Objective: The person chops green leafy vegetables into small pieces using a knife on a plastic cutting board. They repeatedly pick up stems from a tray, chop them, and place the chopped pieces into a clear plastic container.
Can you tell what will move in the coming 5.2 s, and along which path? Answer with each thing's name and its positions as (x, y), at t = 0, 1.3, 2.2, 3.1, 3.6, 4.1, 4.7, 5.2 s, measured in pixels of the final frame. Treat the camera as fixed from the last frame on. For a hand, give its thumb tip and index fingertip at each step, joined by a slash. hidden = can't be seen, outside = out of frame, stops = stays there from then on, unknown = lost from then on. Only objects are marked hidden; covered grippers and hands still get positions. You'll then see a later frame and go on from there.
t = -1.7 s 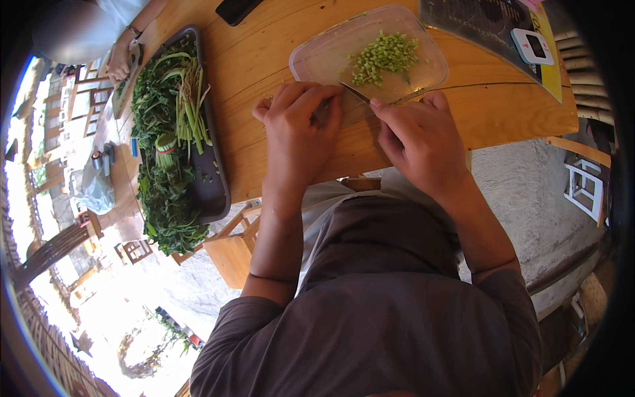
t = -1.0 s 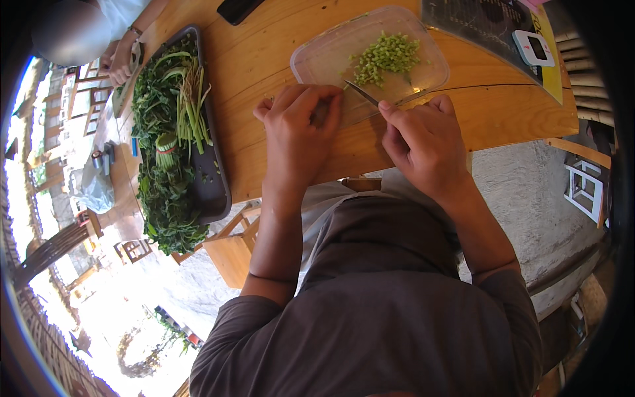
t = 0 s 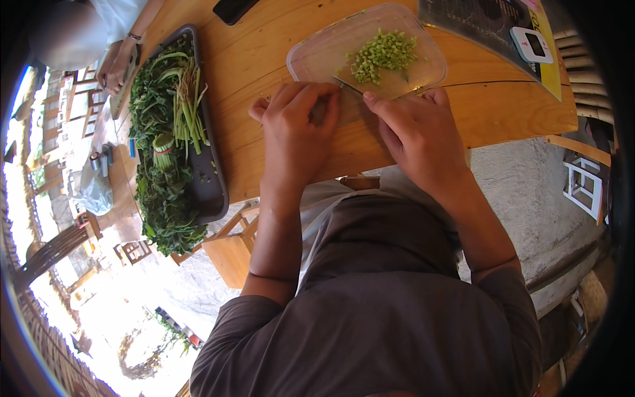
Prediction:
small kitchen knife: (359, 92) (374, 97) (373, 93) (348, 97) (369, 93) (359, 93) (360, 98) (368, 102)
left hand: (334, 97)/(334, 93) (334, 97)/(333, 93) (333, 101)/(332, 97) (328, 117)/(331, 97) (330, 99)/(326, 97) stops
right hand: (379, 121)/(369, 98) (382, 125)/(376, 102) (382, 124)/(375, 98) (372, 124)/(356, 102) (378, 125)/(373, 100) (374, 124)/(365, 99) (376, 126)/(365, 103) (381, 126)/(373, 106)

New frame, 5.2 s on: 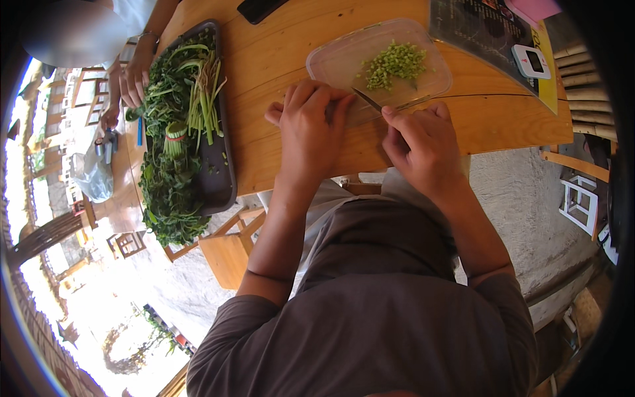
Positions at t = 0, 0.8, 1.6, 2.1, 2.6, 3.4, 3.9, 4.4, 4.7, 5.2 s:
small kitchen knife: (378, 107) (396, 97) (389, 97) (383, 97) (393, 93) (384, 101) stops
green vegetable stem: hidden hidden (206, 124) (175, 147) (236, 85) (350, 90) (355, 86) stops
left hand: (345, 100)/(342, 100) (350, 88)/(351, 83) (214, 115)/(208, 106) (181, 128)/(166, 119) (253, 85)/(225, 54) (338, 99)/(342, 91) (343, 97)/(349, 92) stops
right hand: (389, 131)/(383, 111) (403, 117)/(397, 101) (400, 117)/(392, 100) (396, 114)/(388, 98) (402, 110)/(396, 92) (395, 121)/(388, 100) (390, 125)/(383, 103) stops

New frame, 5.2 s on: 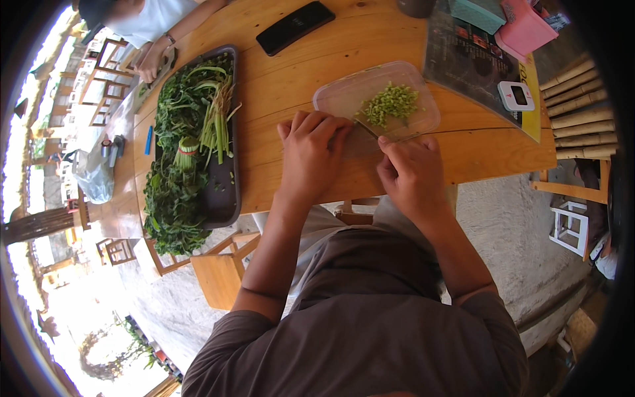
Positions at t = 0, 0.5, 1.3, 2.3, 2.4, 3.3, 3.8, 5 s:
green vegetable stem: (354, 122) (354, 123) (353, 124) (352, 124) (352, 124) (354, 124) (354, 123) (336, 134)

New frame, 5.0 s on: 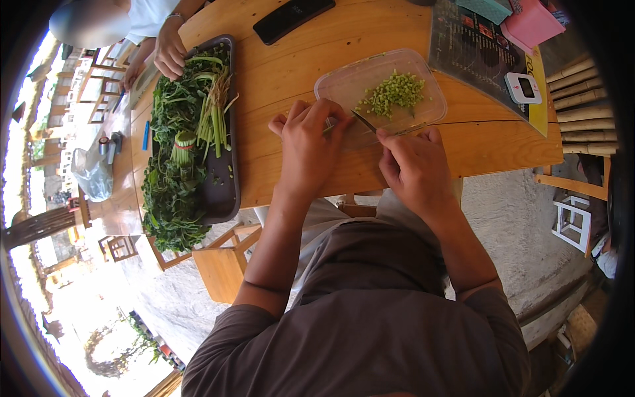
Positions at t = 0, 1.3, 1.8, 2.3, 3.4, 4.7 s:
green vegetable stem: (337, 124) (345, 119) stops

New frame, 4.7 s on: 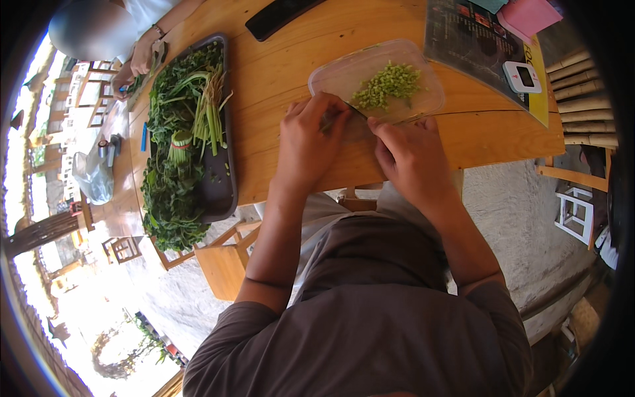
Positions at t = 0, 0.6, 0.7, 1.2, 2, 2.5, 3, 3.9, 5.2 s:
small kitchen knife: (365, 118) (364, 121) (363, 119) (377, 123) (375, 124) (376, 123) (371, 123) stops

